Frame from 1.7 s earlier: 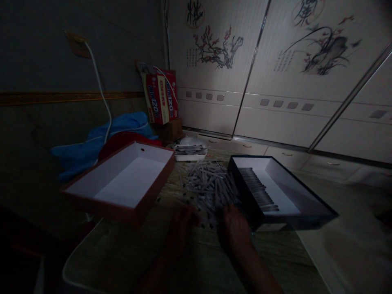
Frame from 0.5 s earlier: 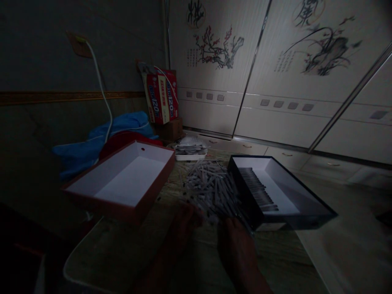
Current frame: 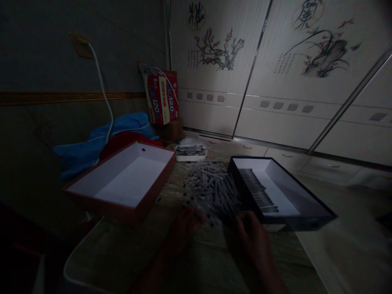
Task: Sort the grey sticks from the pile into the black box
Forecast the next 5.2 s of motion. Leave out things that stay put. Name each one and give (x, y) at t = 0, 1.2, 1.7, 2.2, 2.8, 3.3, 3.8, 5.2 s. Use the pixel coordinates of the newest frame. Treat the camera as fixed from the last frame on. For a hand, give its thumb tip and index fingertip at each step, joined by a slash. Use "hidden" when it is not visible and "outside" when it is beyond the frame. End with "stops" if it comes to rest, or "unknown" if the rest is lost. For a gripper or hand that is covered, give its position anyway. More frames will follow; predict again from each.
left hand: (195, 208)/(195, 211) (192, 207)/(194, 209) (199, 211)/(202, 218) (197, 212)/(201, 215) (191, 208)/(192, 208) (196, 210)/(197, 211) stops
right hand: (236, 218)/(237, 222) (227, 244)/(222, 237) (225, 240)/(222, 235) (222, 216)/(217, 214) (217, 222)/(213, 225) (217, 224)/(216, 221) (216, 224)/(216, 221) (217, 225)/(215, 231)

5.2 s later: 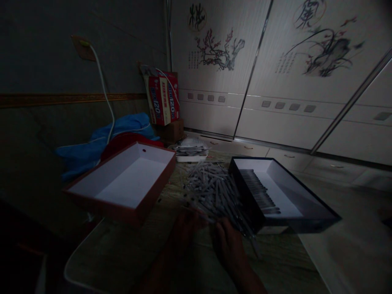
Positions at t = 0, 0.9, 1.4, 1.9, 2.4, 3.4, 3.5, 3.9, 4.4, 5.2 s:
grey pen-like stick: (204, 217) (204, 218) (204, 218) (204, 218) (204, 218) (214, 214) (215, 213) (215, 215) (211, 213) (204, 220)
left hand: (199, 213)/(200, 214) (200, 213)/(202, 215) (199, 213)/(202, 216) (201, 214)/(202, 216) (198, 212)/(199, 214) (196, 212)/(198, 210) (193, 209)/(198, 205) (194, 206)/(198, 206) (197, 203)/(197, 202) (198, 212)/(198, 212)
right hand: (218, 227)/(215, 232) (218, 227)/(215, 232) (218, 231)/(215, 233) (218, 227)/(215, 235) (217, 227)/(213, 232) (228, 219)/(226, 215) (229, 219)/(226, 215) (227, 220)/(224, 216) (223, 226)/(218, 222) (213, 231)/(208, 228)

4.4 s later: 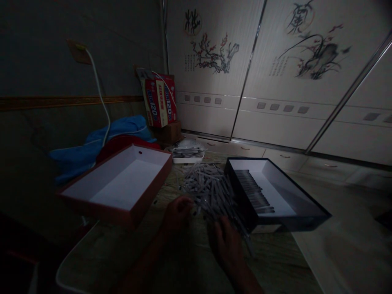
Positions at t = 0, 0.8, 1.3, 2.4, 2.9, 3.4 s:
grey pen-like stick: (206, 213) (199, 221) (199, 221) (200, 218) (266, 184) (254, 185)
left hand: (192, 204)/(193, 203) (192, 213)/(193, 213) (192, 210)/(192, 211) (191, 209)/(194, 205) (189, 209)/(193, 209) (189, 209)/(192, 212)
right hand: (217, 226)/(213, 222) (208, 232)/(203, 229) (206, 234)/(205, 235) (207, 229)/(204, 234) (274, 186)/(271, 186) (251, 192)/(251, 187)

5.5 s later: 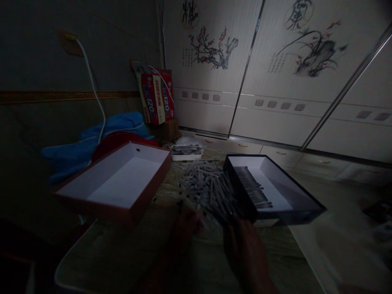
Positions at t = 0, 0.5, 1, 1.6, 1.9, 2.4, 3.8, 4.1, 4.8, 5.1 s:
grey pen-like stick: (196, 212) (191, 208) (190, 209) (189, 207) (190, 209) (195, 214) stops
left hand: (201, 214)/(201, 220) (195, 211)/(195, 213) (191, 208)/(193, 212) (185, 205)/(188, 208) (192, 208)/(193, 211) (200, 217)/(201, 218) (196, 209)/(195, 210) (197, 210)/(197, 211) stops
right hand: (230, 230)/(230, 229) (237, 223)/(235, 220) (223, 225)/(222, 223) (219, 236)/(215, 229) (217, 235)/(213, 229) (220, 209)/(210, 204) (212, 220)/(212, 218) unknown

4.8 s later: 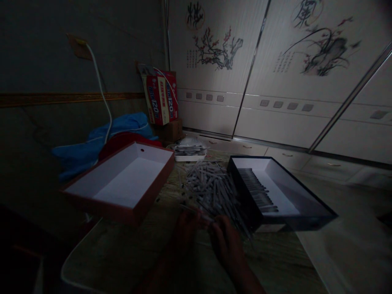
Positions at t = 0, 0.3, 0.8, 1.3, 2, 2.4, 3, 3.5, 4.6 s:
grey pen-like stick: (201, 216) (200, 215) (200, 216) (200, 215) (200, 215) (201, 217) (212, 213) (222, 214) (201, 221)
left hand: (200, 213)/(200, 214) (201, 213)/(201, 215) (200, 213)/(200, 215) (200, 213)/(200, 215) (200, 213)/(201, 214) (203, 216)/(203, 217) (205, 220)/(204, 216) unknown
right hand: (215, 225)/(213, 228) (218, 225)/(215, 234) (216, 225)/(213, 230) (216, 226)/(213, 233) (216, 226)/(213, 230) (217, 227)/(216, 237) (224, 224)/(219, 215) (236, 217)/(233, 212) (214, 234)/(209, 229)

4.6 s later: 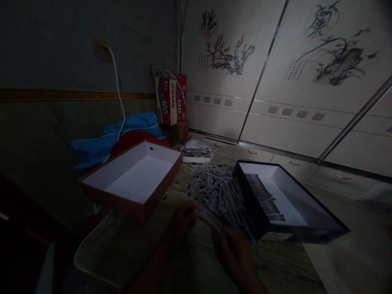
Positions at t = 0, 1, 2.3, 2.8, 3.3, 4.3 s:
grey pen-like stick: (208, 222) (210, 224) (208, 225) (280, 192) hidden hidden

